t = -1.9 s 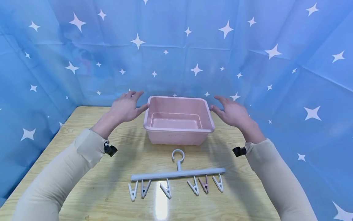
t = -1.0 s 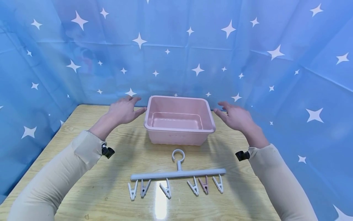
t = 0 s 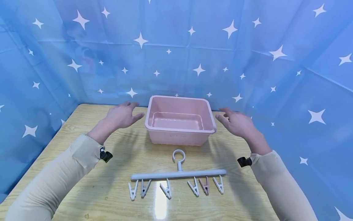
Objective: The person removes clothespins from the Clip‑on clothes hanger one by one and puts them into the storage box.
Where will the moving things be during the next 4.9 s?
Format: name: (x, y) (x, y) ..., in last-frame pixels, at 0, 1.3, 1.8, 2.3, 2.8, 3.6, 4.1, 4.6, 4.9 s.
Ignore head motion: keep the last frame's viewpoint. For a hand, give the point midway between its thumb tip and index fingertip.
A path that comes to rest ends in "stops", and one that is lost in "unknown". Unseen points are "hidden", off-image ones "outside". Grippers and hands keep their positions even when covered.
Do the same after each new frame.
left hand: (145, 108) (145, 123) (147, 130) (149, 136) (152, 145) (157, 164) (157, 176) (156, 178) (155, 177)
right hand: (222, 112) (222, 125) (220, 134) (216, 139) (214, 146) (210, 162) (211, 176) (211, 174) (212, 170)

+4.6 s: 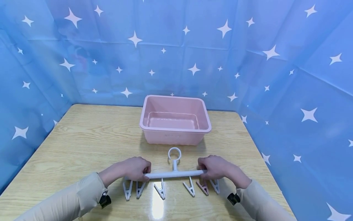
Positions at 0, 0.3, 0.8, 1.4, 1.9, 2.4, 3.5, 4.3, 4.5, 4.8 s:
white clip-on clothes hanger: (175, 174) (174, 170) (173, 162) (173, 144) (170, 129) (167, 123) (161, 116) (157, 112) stops
white clothespin: (216, 186) (215, 183) (217, 172) (219, 157) (215, 141) (211, 133) (207, 124) (201, 117) stops
pink clothespin: (204, 188) (203, 183) (204, 173) (204, 156) (201, 140) (197, 132) (192, 125) (189, 119) stops
left hand: (151, 178) (150, 177) (153, 170) (154, 151) (149, 137) (145, 130) (139, 126) (135, 123) stops
right hand: (206, 173) (207, 169) (207, 160) (208, 144) (205, 129) (203, 123) (206, 112) (206, 113) (204, 113) (203, 111)

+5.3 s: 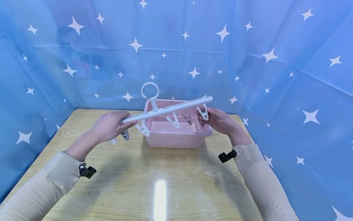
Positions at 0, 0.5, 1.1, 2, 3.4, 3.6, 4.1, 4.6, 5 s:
white clip-on clothes hanger: (156, 113) (155, 113) (154, 112) (152, 109) (152, 108) (150, 103) (149, 101) stops
white clothespin: (204, 114) (205, 112) (204, 110) (203, 104) (205, 96) (205, 94) (200, 99) (195, 106) (192, 112)
pink clothespin: (188, 119) (187, 119) (186, 117) (184, 111) (184, 109) (183, 103) (181, 101) stops
left hand: (136, 125) (135, 125) (135, 124) (133, 122) (133, 121) (131, 119) stops
right hand: (206, 111) (207, 110) (206, 107) (206, 101) (207, 97) (208, 97) (204, 101) (198, 108) (195, 115)

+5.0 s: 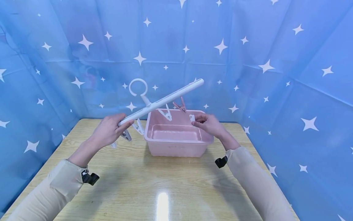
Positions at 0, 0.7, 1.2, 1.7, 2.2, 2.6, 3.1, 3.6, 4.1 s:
right hand: (196, 122) (197, 125) (196, 122) (193, 116) (192, 109) (191, 105) (187, 105) (185, 104) (184, 106)

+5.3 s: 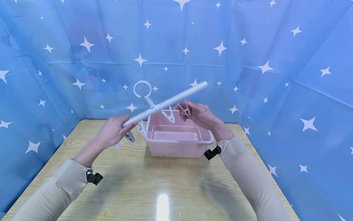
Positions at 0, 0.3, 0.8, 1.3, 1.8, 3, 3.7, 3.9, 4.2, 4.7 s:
pink clothespin: (186, 110) (186, 111) (186, 111) (187, 110) (187, 110) (189, 107) (188, 104) stops
left hand: (137, 126) (137, 126) (138, 125) (142, 118) stops
right hand: (186, 106) (185, 105) (185, 106) (186, 105) (186, 105) (189, 101) stops

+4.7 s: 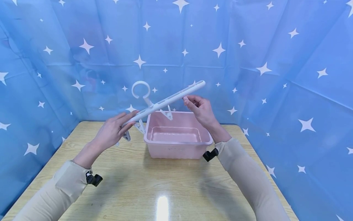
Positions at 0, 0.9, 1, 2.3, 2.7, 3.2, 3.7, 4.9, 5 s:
pink clothespin: (186, 103) (189, 100) (189, 99) (191, 99) (190, 101) (190, 107) (190, 112) (192, 124) (192, 125)
right hand: (188, 100) (189, 100) (190, 101) (192, 99) (193, 103) (193, 108) (194, 114) (195, 127) (196, 127)

